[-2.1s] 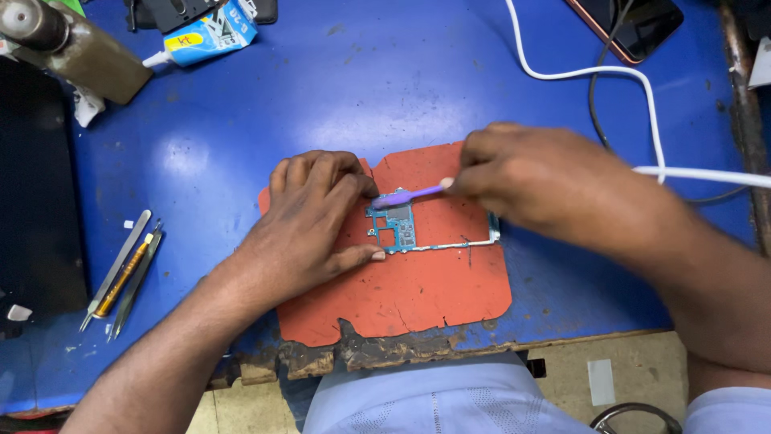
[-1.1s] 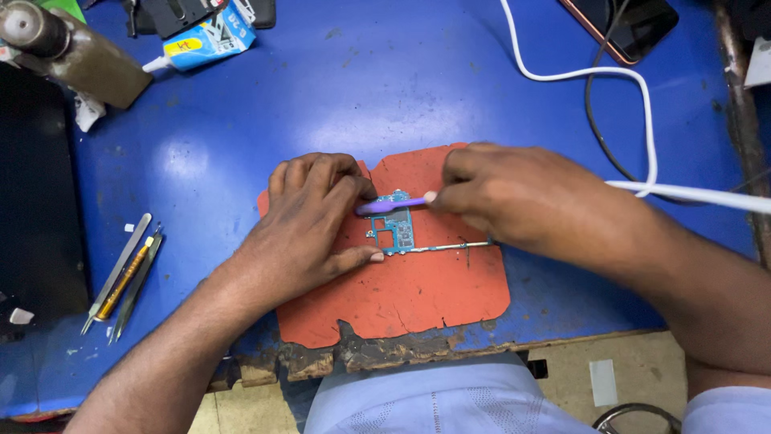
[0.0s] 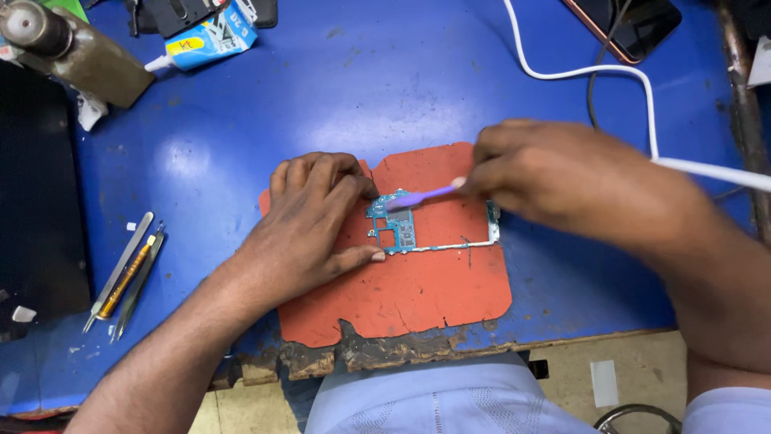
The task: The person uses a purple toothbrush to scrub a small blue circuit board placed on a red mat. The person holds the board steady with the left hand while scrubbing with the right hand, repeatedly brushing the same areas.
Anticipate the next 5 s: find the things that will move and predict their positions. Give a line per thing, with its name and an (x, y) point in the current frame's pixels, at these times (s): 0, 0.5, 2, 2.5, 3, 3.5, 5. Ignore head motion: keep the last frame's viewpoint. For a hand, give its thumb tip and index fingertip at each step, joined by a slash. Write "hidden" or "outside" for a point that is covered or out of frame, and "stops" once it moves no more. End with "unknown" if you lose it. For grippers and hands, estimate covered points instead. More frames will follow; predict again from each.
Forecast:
purple toothbrush: (466, 184) (439, 199) (460, 195) (466, 202) (453, 217) (451, 168) (328, 187)
left hand: (381, 261)/(367, 190) (379, 259)/(365, 193) (378, 260)/(368, 190) (381, 258)/(367, 188) (380, 258)/(365, 189) (380, 268)/(362, 175) (319, 214)/(348, 200)
right hand: (488, 208)/(459, 202) (479, 215)/(451, 207) (485, 218)/(452, 207) (486, 225)/(454, 214) (485, 241)/(472, 224) (488, 176)/(456, 165) (436, 199)/(424, 178)

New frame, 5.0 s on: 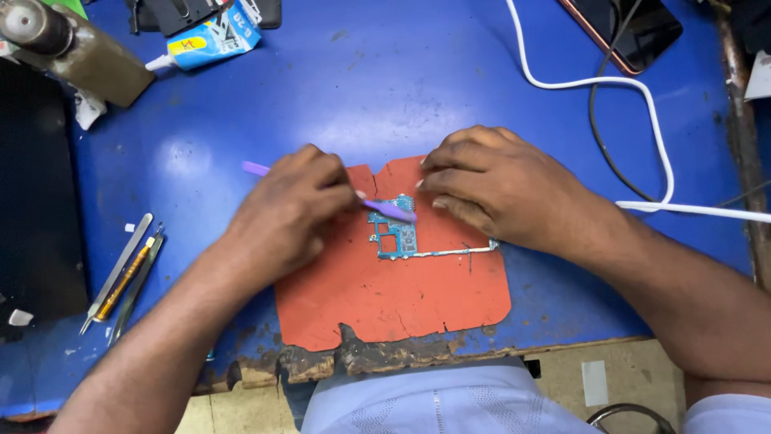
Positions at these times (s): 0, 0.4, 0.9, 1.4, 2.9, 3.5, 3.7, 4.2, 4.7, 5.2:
purple toothbrush: (333, 193) (333, 192) (327, 187) (327, 187) (339, 196) (327, 185) (340, 191) (349, 204) (329, 195) (322, 188)
left hand: (322, 219)/(352, 207) (323, 224)/(354, 203) (324, 212)/(348, 199) (311, 219)/(345, 199) (336, 218)/(365, 209) (329, 210)/(358, 196) (324, 217)/(356, 201) (338, 225)/(372, 204) (320, 225)/(353, 206) (317, 221)/(351, 203)
right hand: (440, 208)/(429, 187) (438, 203)/(429, 183) (425, 279)/(390, 195) (428, 274)/(390, 176) (462, 261)/(469, 228) stops

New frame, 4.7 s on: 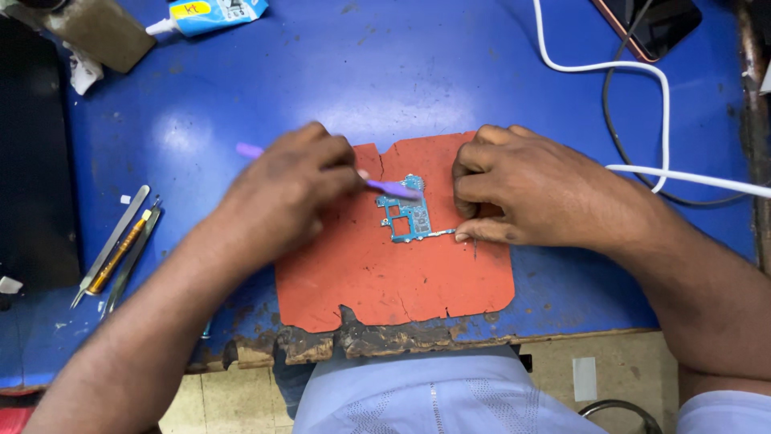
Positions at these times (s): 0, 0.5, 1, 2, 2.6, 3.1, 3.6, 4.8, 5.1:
purple toothbrush: (331, 174) (324, 167) (359, 192) (329, 163) (336, 169) (332, 167) (335, 172) (320, 164) (325, 165)
left hand: (321, 204)/(356, 186) (318, 200)/(353, 183) (345, 215)/(376, 198) (336, 186)/(361, 178) (341, 190)/(367, 175) (335, 195)/(365, 174) (334, 198)/(363, 173) (314, 193)/(355, 172) (327, 199)/(359, 181)

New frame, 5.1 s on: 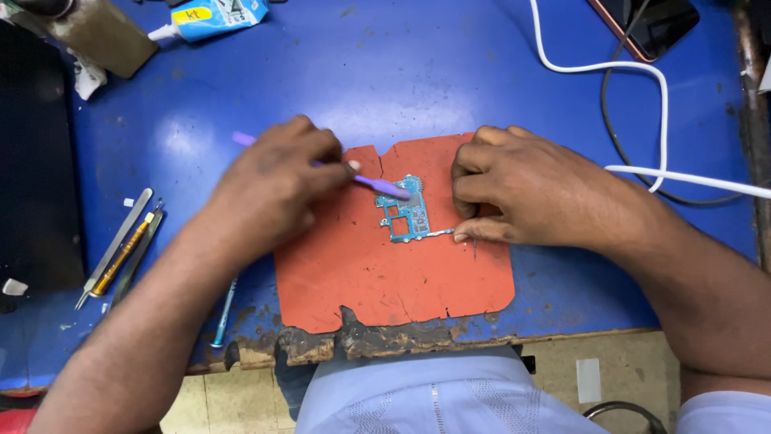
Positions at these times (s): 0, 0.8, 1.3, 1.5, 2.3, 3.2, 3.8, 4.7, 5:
purple toothbrush: (324, 168) (332, 170) (355, 191) (328, 169) hidden hidden hidden hidden (39, 69)
left hand: (326, 201)/(357, 183) (327, 198)/(359, 184) (343, 207)/(368, 193) (338, 189)/(364, 178) (17, 103)/(20, 68) (37, 105)/(34, 73) (29, 109)/(29, 77) (22, 104)/(30, 71) (53, 76)/(69, 57)

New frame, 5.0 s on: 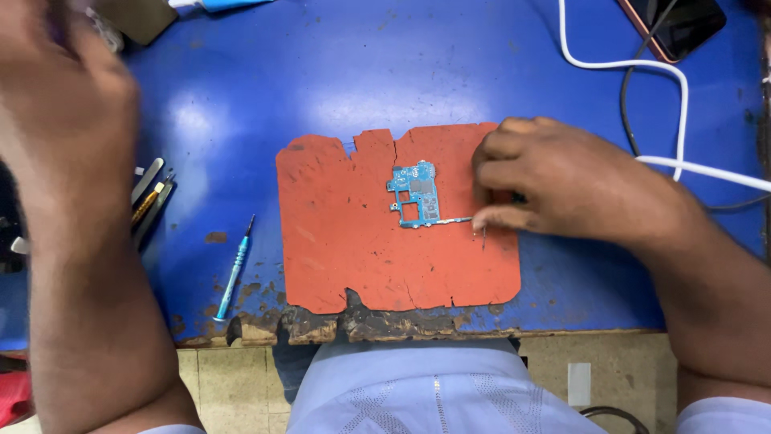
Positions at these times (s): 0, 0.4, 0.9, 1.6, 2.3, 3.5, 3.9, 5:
purple toothbrush: (63, 30) (358, 169) (358, 158) (343, 148) (340, 139) (354, 155) (366, 164) (354, 147)
left hand: (75, 38)/(93, 19) (336, 193)/(392, 179) (356, 175)/(400, 158) (343, 175)/(390, 157) (344, 161)/(363, 152) (348, 178)/(384, 162) (339, 181)/(381, 163) (343, 180)/(385, 158)
right hand: (481, 234)/(496, 199) (494, 175)/(503, 155) (476, 195)/(478, 177) (481, 183)/(479, 167) (477, 243)/(484, 207) (482, 223)/(472, 209) (484, 218)/(472, 206) (497, 209)/(477, 198)

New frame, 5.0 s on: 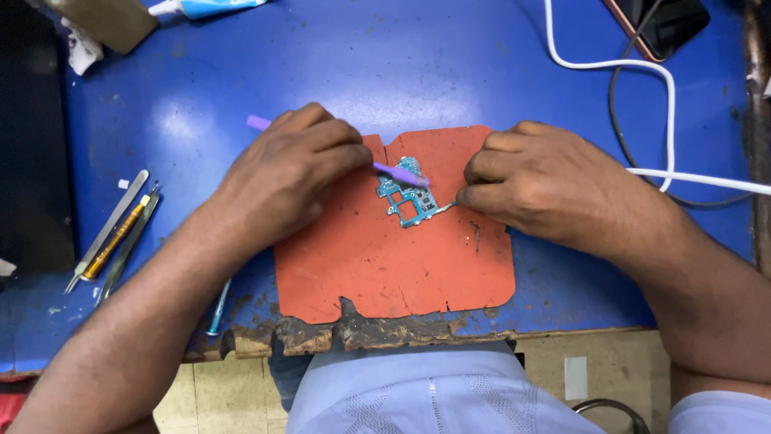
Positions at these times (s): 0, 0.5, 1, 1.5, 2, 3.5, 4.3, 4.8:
purple toothbrush: (341, 153) (361, 167) (338, 147) (358, 163) (343, 155) (347, 156) (345, 170) (338, 153)
left hand: (332, 187)/(373, 163) (344, 184)/(378, 166) (331, 174)/(371, 154) (352, 182)/(381, 168) (338, 175)/(377, 158) (337, 174)/(373, 150) (320, 192)/(362, 167) (334, 183)/(371, 162)

